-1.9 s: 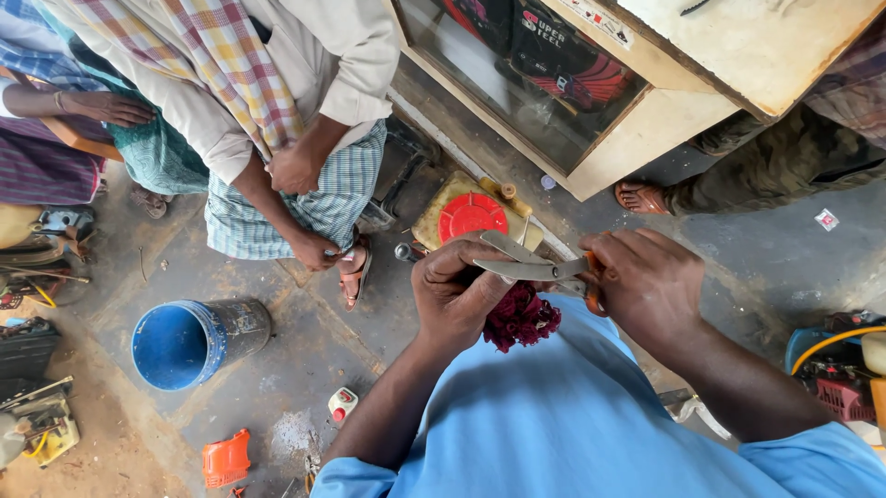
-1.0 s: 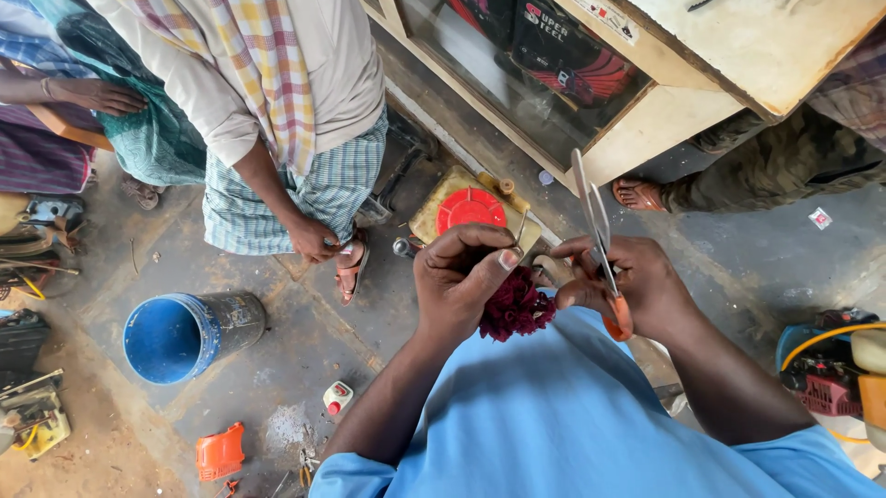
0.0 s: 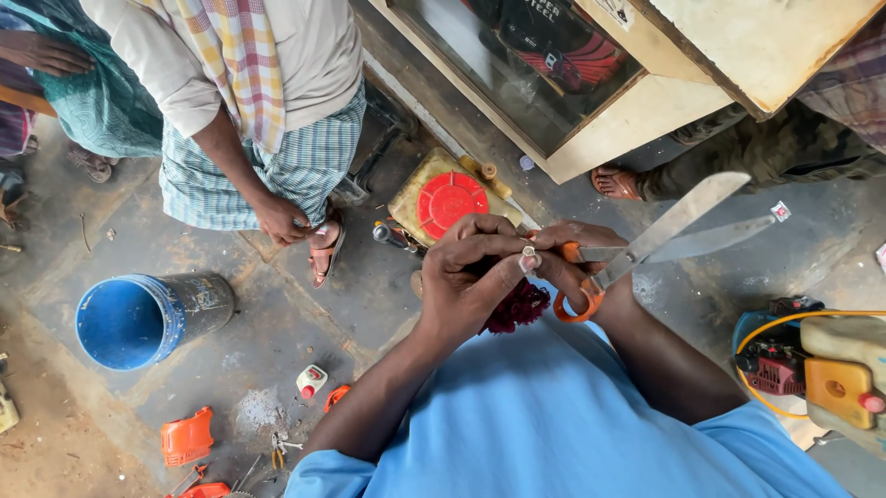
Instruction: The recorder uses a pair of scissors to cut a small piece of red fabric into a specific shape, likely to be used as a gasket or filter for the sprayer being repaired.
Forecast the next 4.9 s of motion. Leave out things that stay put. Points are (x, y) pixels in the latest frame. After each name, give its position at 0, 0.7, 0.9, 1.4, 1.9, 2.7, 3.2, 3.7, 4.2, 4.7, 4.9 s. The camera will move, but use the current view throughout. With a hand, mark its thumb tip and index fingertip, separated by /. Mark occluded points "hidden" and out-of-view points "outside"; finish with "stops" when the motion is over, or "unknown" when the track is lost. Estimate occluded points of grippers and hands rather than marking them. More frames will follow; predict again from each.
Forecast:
orange-handled scissors: (631, 256) (573, 278) (569, 287) (556, 289) (552, 290) (551, 286) (599, 253) (683, 235) (665, 298) (642, 260) (659, 259)
maroon frayed cloth: (515, 306) (503, 262) (508, 256) (513, 269) (509, 272) (510, 275) (507, 270) (517, 284) (512, 288) (524, 307) (526, 313)
small metal valve pin: (529, 252) (498, 219) (502, 223) (504, 225) (500, 226) (502, 231) (498, 219) (521, 250) (522, 259) (527, 264) (526, 270)
left hand: (530, 263)/(530, 249) (496, 227)/(486, 222) (500, 228)/(490, 224) (502, 231)/(494, 228) (498, 233)/(490, 231) (499, 237)/(492, 235) (497, 231)/(489, 222) (516, 250)/(510, 244) (516, 257)/(491, 247) (522, 270)/(511, 256) (527, 277)/(510, 260)
right hand: (528, 263)/(540, 247) (549, 333)/(579, 314) (548, 352)/(559, 322) (532, 349)/(547, 329) (533, 348)/(550, 328) (533, 326)/(543, 330) (549, 305)/(557, 293) (541, 258)/(555, 219) (529, 272)/(554, 234) (531, 275)/(543, 247) (533, 280)/(547, 254)

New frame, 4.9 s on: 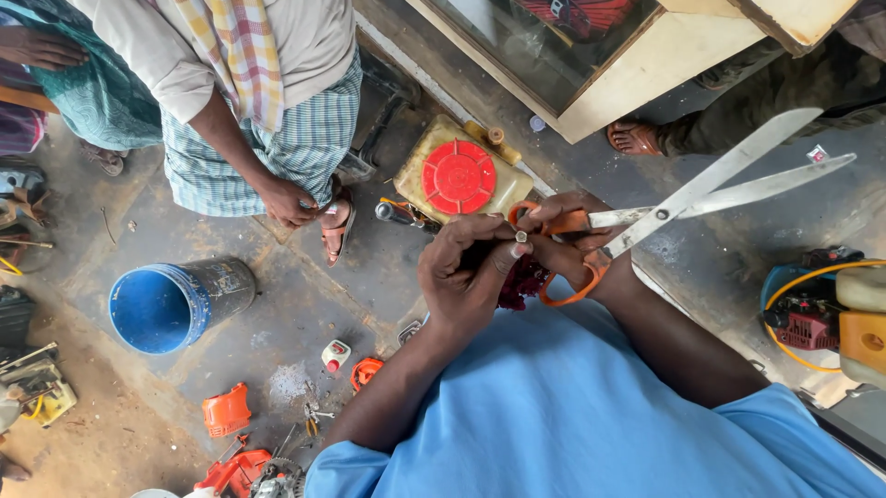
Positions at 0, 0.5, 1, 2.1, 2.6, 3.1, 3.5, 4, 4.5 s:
orange-handled scissors: (662, 214) (661, 248) (666, 269) (643, 252) (599, 259) (578, 256) (578, 255) (586, 242) (583, 246)
maroon frayed cloth: (521, 282) (505, 313) (527, 314) (522, 308) (535, 268) (534, 260) (529, 267) (527, 269) (538, 270)
small metal valve pin: (521, 237) (528, 242) (547, 231) (544, 241) (534, 212) (533, 207) (524, 195) (524, 195) (520, 212)
left hand: (520, 244)/(501, 228) (508, 254)/(521, 247) (540, 253)/(542, 234) (532, 245)/(538, 243) (513, 214)/(516, 208) (517, 201)/(518, 197) (516, 203)/(521, 198) (515, 204)/(521, 201) (514, 233)/(495, 220)
right hand: (529, 246)/(542, 217) (537, 249)/(550, 224) (552, 241)/(564, 220) (565, 246)/(552, 225) (587, 314)/(586, 283) (572, 306)/(578, 287) (578, 295)/(585, 288) (562, 287)/(571, 246) (616, 261)/(596, 218)

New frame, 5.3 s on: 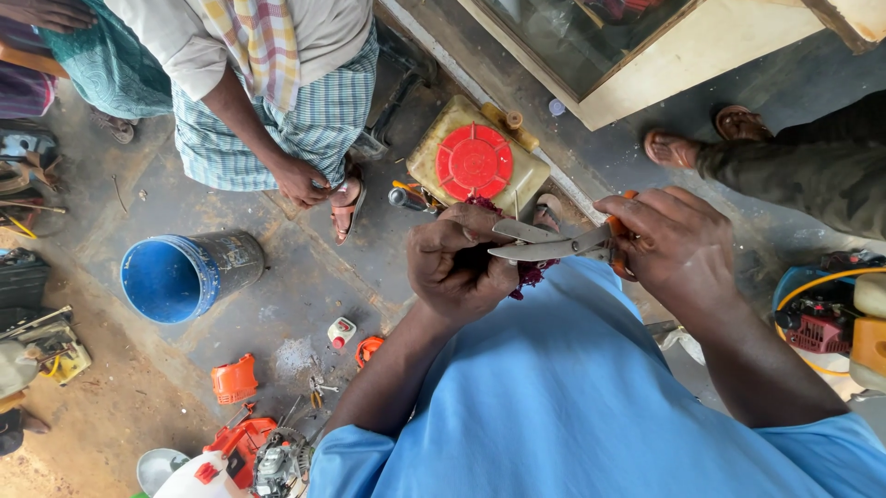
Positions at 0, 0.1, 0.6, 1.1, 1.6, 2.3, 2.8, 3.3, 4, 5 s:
orange-handled scissors: (576, 245) (575, 245) (571, 250) (575, 248) (574, 246) (654, 207) (690, 170) (682, 161) (650, 176) (566, 249)
maroon frayed cloth: (530, 273) (529, 273) (528, 278) (533, 275) (535, 273) (521, 271) (507, 283) (517, 290) (504, 296) (518, 264)
small metal valve pin: (516, 214) (516, 218) (518, 217) (522, 217) (522, 214) (528, 204) (541, 219) (539, 229) (530, 229) (508, 180)
left hand: (511, 253)/(470, 242) (512, 247)/(469, 242) (511, 251)/(466, 236) (514, 253)/(474, 238) (517, 251)/(471, 239) (512, 219)/(493, 182) (515, 226)/(517, 208) (529, 244)/(528, 226) (521, 234)/(527, 225) (498, 212)/(502, 206)
right hand: (611, 234)/(602, 205) (611, 241)/(600, 204) (605, 256)/(595, 209) (610, 238)/(604, 206) (611, 233)/(609, 212) (571, 248)/(575, 195) (547, 222)/(561, 195) (551, 229)/(563, 198) (550, 226)/(553, 200) (564, 279)/(553, 263)

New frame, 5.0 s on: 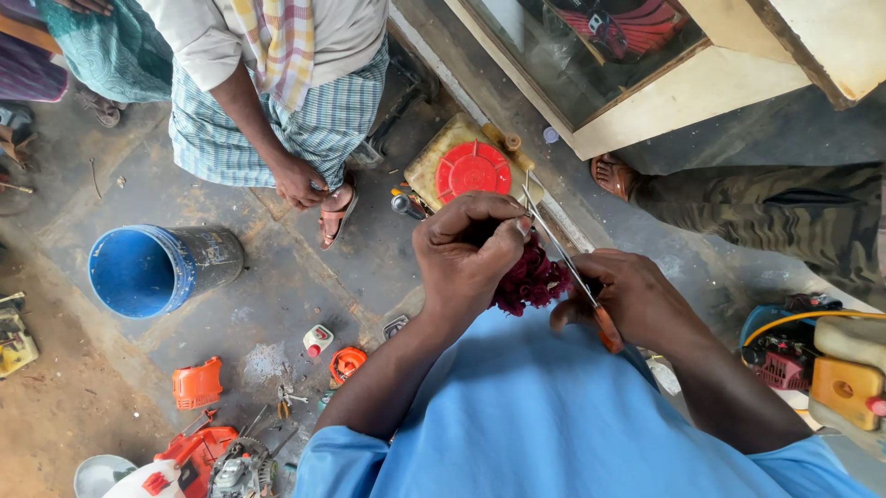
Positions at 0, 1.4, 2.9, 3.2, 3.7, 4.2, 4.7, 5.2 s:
orange-handled scissors: (572, 270) (575, 269) (573, 262) (571, 261) (571, 252) (561, 255) stops
maroon frayed cloth: (530, 278) (538, 302) (528, 299) stops
small metal valve pin: (527, 196) (528, 229) (513, 224) (508, 219) stops
left hand: (515, 226)/(519, 220) (522, 273)/(513, 261) (508, 264)/(497, 256) (505, 262)/(491, 255) (493, 258)/(482, 249) (506, 255)/(491, 254) (502, 259)/(489, 256) (495, 255)/(485, 254)
right hand: (567, 299)/(558, 283) (609, 249)/(613, 219) (622, 249)/(624, 217) (619, 251)/(630, 215) (623, 223)/(642, 207) (610, 243)/(632, 212) (616, 230)/(637, 224) (586, 238)/(630, 224)

